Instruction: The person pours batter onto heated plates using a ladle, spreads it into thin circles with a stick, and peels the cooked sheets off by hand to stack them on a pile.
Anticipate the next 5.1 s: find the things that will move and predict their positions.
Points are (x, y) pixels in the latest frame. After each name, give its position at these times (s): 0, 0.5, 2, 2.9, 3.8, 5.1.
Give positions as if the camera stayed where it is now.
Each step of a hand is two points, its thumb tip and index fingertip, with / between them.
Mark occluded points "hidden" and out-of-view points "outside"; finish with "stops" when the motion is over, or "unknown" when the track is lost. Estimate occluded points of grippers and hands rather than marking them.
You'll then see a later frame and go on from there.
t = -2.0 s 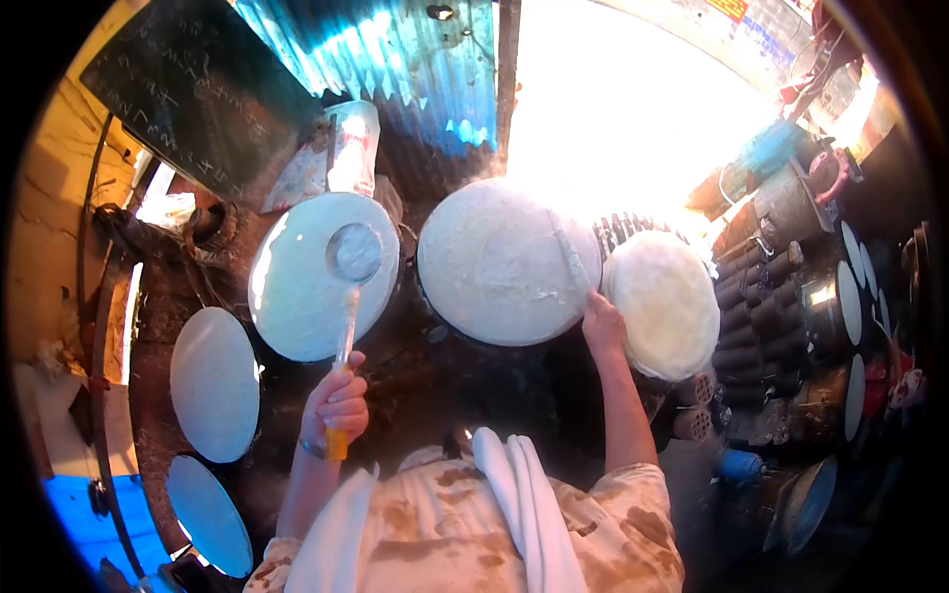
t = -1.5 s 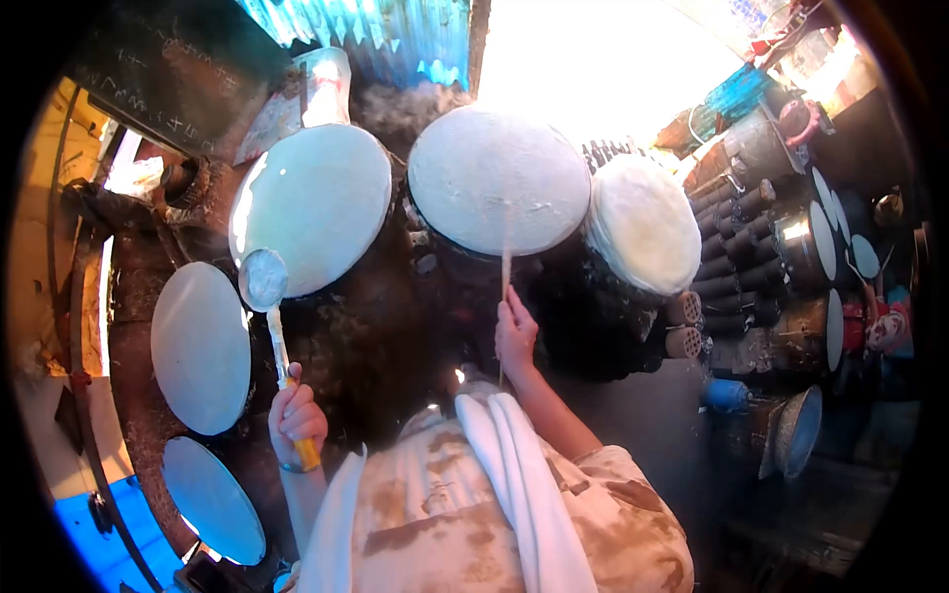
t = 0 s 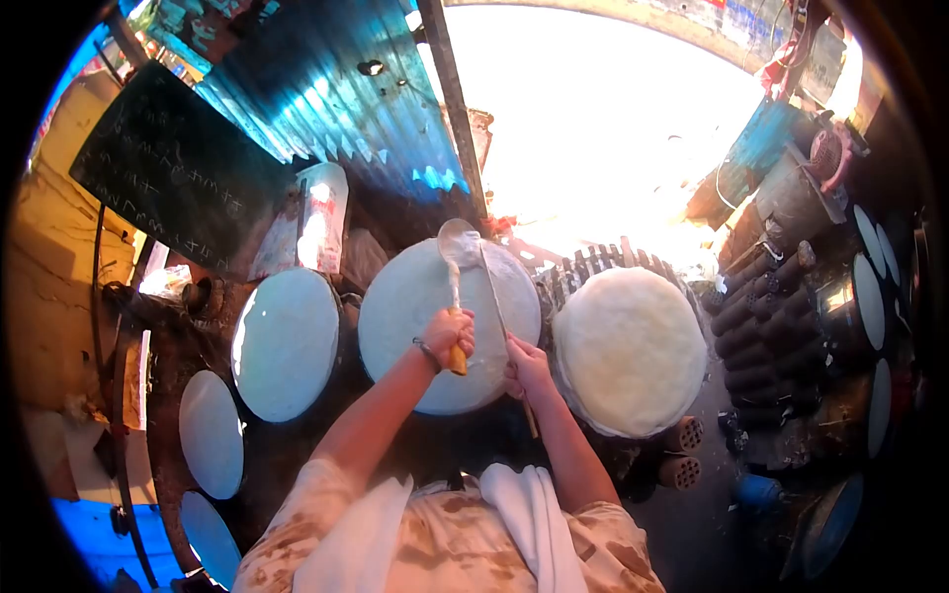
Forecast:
metal ladle with yellow handle: (454, 282) (459, 291) (284, 349) (207, 547) (231, 572) outside
long flat spreading stick: (501, 326) (513, 334) (435, 371) (238, 430) (288, 417) (236, 516)
left hand: (470, 321)/(469, 313) (476, 339)/(473, 329) (281, 393)/(294, 382) (223, 555)/(213, 547) (251, 583)/(239, 574) outside
right hand: (514, 340)/(507, 329) (522, 354)/(513, 342) (457, 387)/(456, 374) (265, 457)/(272, 465) (339, 444)/(311, 424) (250, 517)/(255, 519)

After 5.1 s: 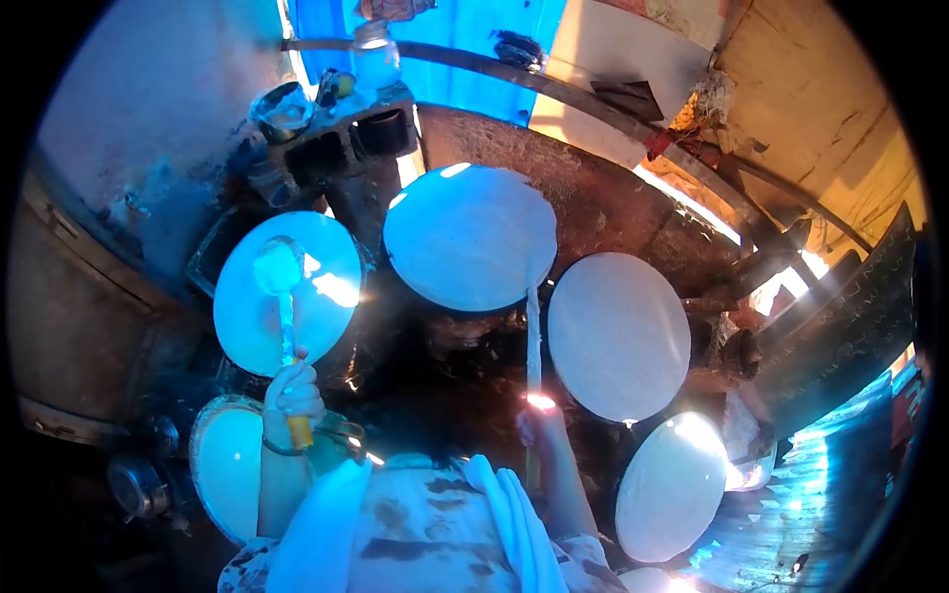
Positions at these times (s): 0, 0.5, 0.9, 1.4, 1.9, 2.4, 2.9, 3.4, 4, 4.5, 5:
metal ladle with yellow handle: (286, 320) (263, 338) (262, 355) (286, 324) (308, 313) (269, 344) (272, 331) (437, 371) (633, 585) outside outside
long flat spreading stick: (534, 363) (504, 359) (499, 255) (469, 264) (566, 263) (541, 218) (615, 184) (692, 483) hidden outside outside
thin round white cooked sheet: (470, 237) (470, 237) (470, 237) (470, 237) (477, 238) (466, 234) (473, 212) (555, 541) outside (640, 586) (640, 586)
left hand: (296, 360)/(301, 347) (274, 385)/(279, 373) (273, 393)/(280, 381) (302, 363)/(308, 346) (310, 363)/(317, 350) (285, 378)/(288, 361) (281, 372)/(286, 358) (415, 398)/(436, 402) (606, 585)/outside outside outside
right hand: (532, 402)/(524, 397) (499, 379)/(503, 364) (489, 259)/(495, 254) (478, 319)/(482, 303) (550, 273)/(548, 278) (525, 243)/(530, 255) (526, 251)/(521, 256) (617, 552)/(614, 558) unknown

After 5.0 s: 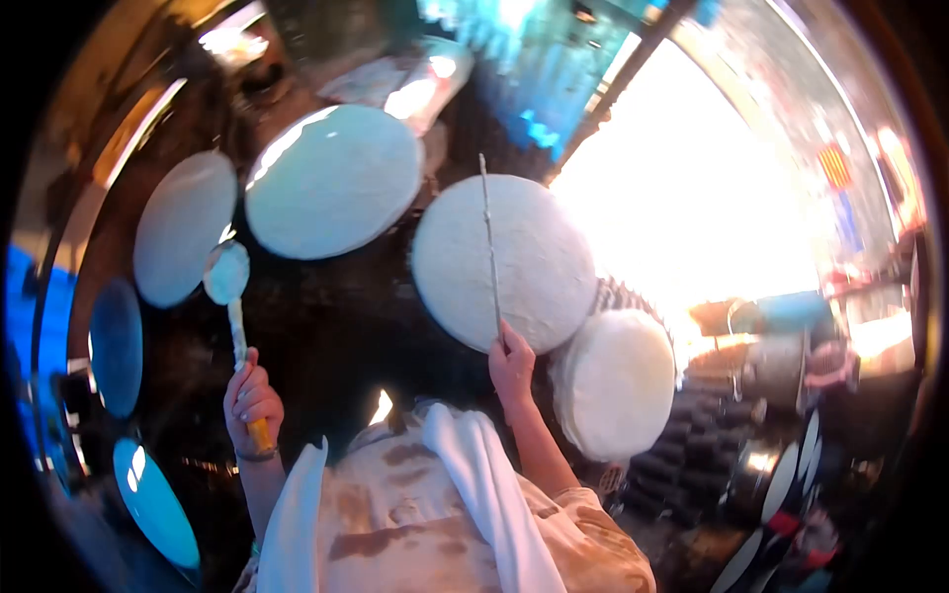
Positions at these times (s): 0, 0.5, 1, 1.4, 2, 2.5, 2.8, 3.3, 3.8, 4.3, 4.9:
metal ladle with yellow handle: (237, 326) (258, 535) (280, 523) (223, 565) outside (109, 444) (113, 275) (131, 245) (118, 260) (110, 308) (100, 375)
long flat spreading stick: (492, 267) (236, 411) (265, 490) (223, 520) (208, 555) (132, 389) (143, 260) (168, 257) (151, 254) (135, 275) (136, 244)
left hand: (262, 342)/(272, 324) (257, 525)/(264, 530) (287, 517)/(287, 515) (246, 563)/(239, 560) outside (130, 470)/(128, 448) (125, 289)/(124, 279) (137, 273)/(132, 256) (126, 283)/(120, 271) (126, 324)/(120, 322) (119, 388)/(114, 383)
right hand: (509, 343)/(514, 323) (279, 422)/(272, 409) (280, 469)/(276, 466) (242, 498)/(236, 499) (217, 529)/(207, 533) (174, 397)/(160, 390) (169, 291)/(169, 281) (167, 266)/(169, 266) (151, 254)/(154, 256) (132, 281)/(136, 275) (142, 255)/(146, 252)

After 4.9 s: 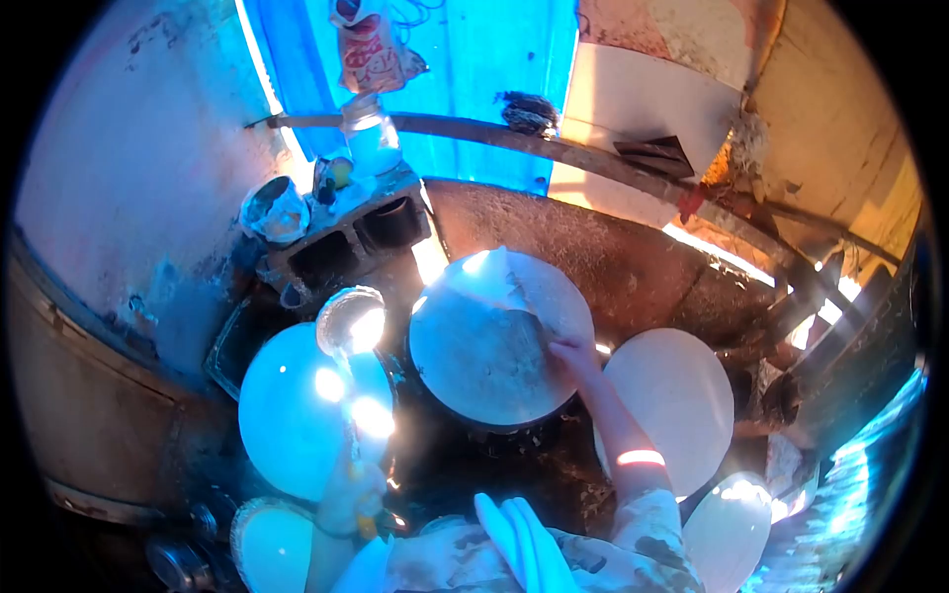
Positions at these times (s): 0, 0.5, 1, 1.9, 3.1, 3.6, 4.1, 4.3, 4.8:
metal ladle with yellow handle: (351, 393) (302, 406) (316, 400) (321, 404) (276, 507) (296, 505) (326, 485) (326, 478) (346, 469)
long flat spreading stick: (540, 323) (500, 350) (526, 331) (505, 328) (479, 453) (522, 447) (554, 441) (538, 431) (571, 407)
left hand: (368, 471)/(360, 430) (332, 485)/(326, 443) (344, 473)/(336, 430) (352, 485)/(345, 435) (298, 563)/(297, 525) (307, 561)/(314, 523) (328, 540)/(338, 500) (328, 532)/(339, 492) (344, 526)/(358, 488)
right hand: (535, 351)/(535, 345) (552, 373)/(547, 374) (551, 328)/(549, 324) (529, 340)/(526, 336) (471, 483)/(469, 473) (516, 470)/(510, 479) (524, 467)/(520, 470) (550, 474)/(550, 465) (566, 424)/(565, 416)

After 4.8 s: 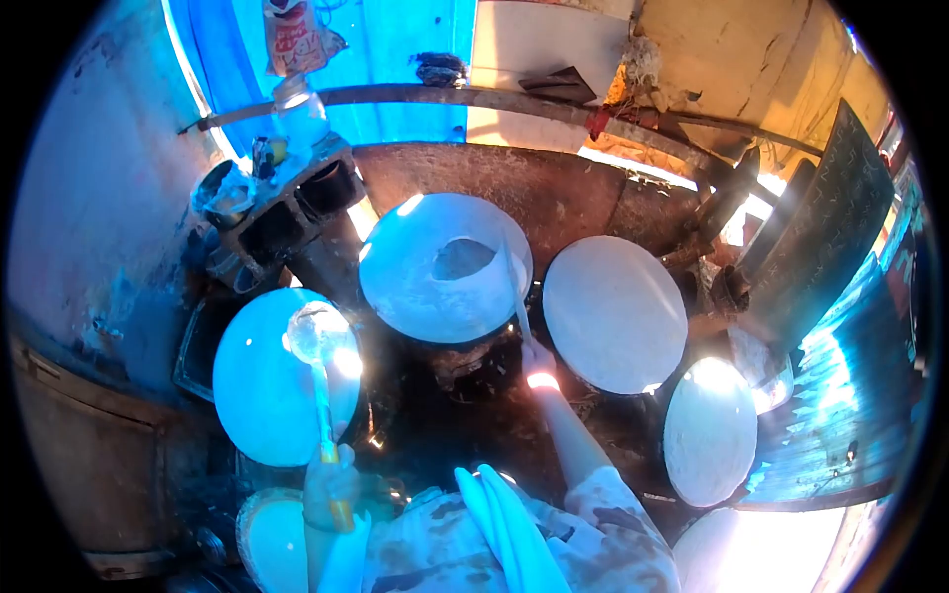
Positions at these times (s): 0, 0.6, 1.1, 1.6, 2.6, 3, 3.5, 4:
metal ladle with yellow handle: (323, 400) (354, 396) (348, 399) (414, 301) (352, 311) (323, 412) (435, 371) (395, 375)
long flat spreading stick: (520, 311) (485, 317) (485, 313) (475, 340) (435, 313) (479, 332) (478, 389) (483, 389)
left hand: (334, 461)/(340, 420) (359, 459)/(370, 422) (363, 467)/(370, 425) (436, 344)/(430, 323) (356, 354)/(368, 338) (347, 458)/(351, 435) (439, 434)/(439, 415) (379, 397)/(403, 388)
right hand: (520, 327)/(517, 322) (503, 312)/(500, 305) (481, 334)/(479, 328) (501, 365)/(489, 357) (479, 330)/(470, 307) (473, 376)/(478, 361) (472, 436)/(475, 419) (495, 458)/(499, 439)

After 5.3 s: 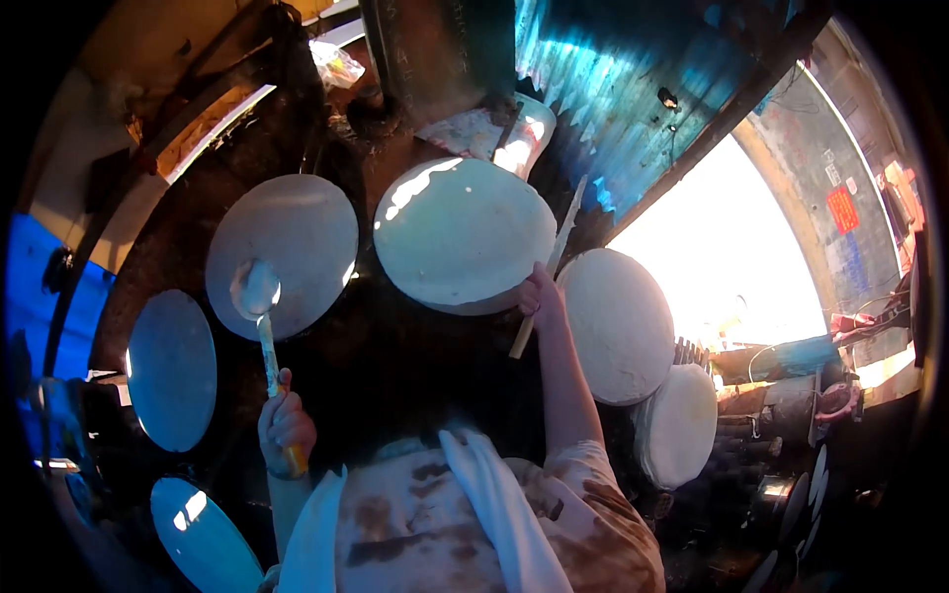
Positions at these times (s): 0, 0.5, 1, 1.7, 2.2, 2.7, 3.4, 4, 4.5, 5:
metal ladle with yellow handle: (268, 348) (270, 324) (365, 280) (547, 284) (501, 324) outside outside hidden outside (417, 365)
long flat spreading stick: (552, 264) (568, 179) (662, 335) (692, 389) (683, 382) (381, 431) (375, 584) outside (295, 586) (477, 325)
thin round white cooked sheet: (464, 233) (462, 204) (546, 303) (696, 426) (678, 425) stops
left hand: (273, 388)/(285, 366) (290, 370)/(294, 341) (353, 326)/(370, 306) (525, 313)/(550, 306) (494, 367)/(519, 345) outside outside outside outside (447, 403)/(451, 394)
right hand: (528, 270)/(533, 282) (512, 212)/(514, 220) (626, 334)/(624, 339) (682, 420)/(682, 424) (673, 385)/(671, 389) (452, 469)/(438, 456) (401, 570)/(390, 567) outside (353, 577)/(333, 580) (511, 394)/(517, 371)

